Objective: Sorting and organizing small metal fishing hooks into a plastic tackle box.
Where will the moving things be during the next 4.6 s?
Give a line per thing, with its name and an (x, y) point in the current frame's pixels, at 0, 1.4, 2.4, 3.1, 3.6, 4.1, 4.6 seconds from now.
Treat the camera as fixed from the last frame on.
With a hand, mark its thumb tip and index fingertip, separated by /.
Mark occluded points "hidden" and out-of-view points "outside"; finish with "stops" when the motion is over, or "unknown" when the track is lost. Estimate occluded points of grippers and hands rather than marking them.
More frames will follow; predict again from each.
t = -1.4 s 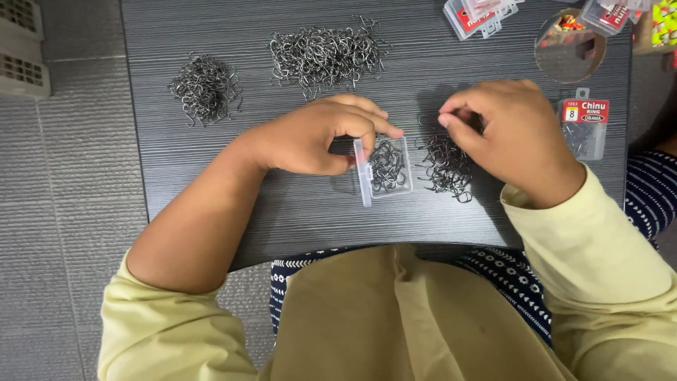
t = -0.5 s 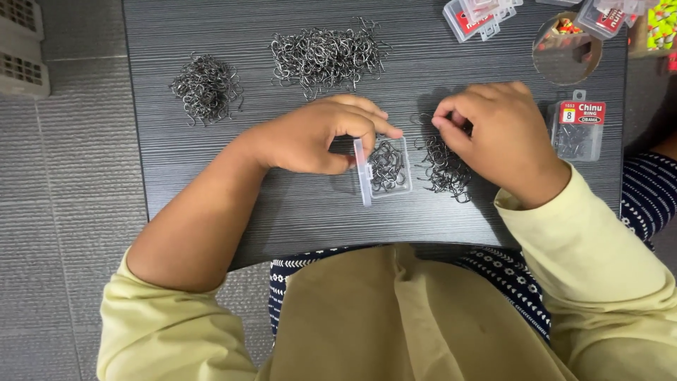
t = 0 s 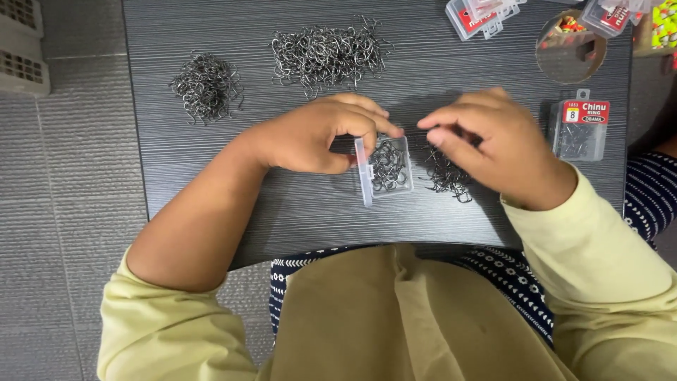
small metal fishing hook: hidden hidden hidden hidden hidden (427, 150) (427, 131)
right hand: (432, 137)/(425, 128) (438, 129)/(435, 123) (428, 143)/(429, 134) (441, 129)/(440, 127) (447, 150)/(442, 140) (439, 156)/(435, 148) (445, 136)/(441, 128)

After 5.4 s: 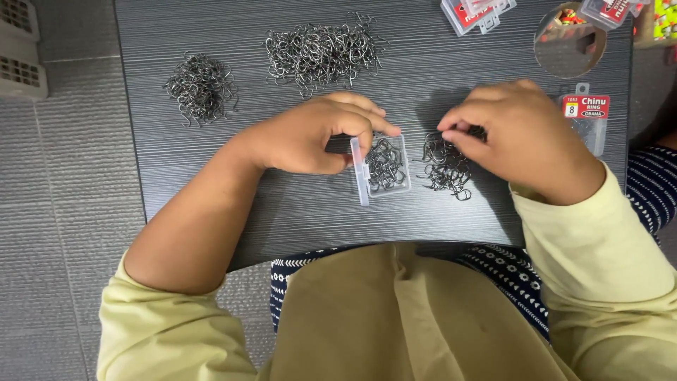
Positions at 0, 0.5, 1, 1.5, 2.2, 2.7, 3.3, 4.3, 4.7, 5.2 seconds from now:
right hand: (453, 137)/(448, 131) (443, 148)/(441, 145) (446, 142)/(444, 135) (440, 128)/(431, 121) (443, 139)/(445, 128) (436, 138)/(438, 132) (436, 143)/(418, 129) (425, 154)/(413, 136) (440, 146)/(439, 139) (440, 151)/(435, 147)

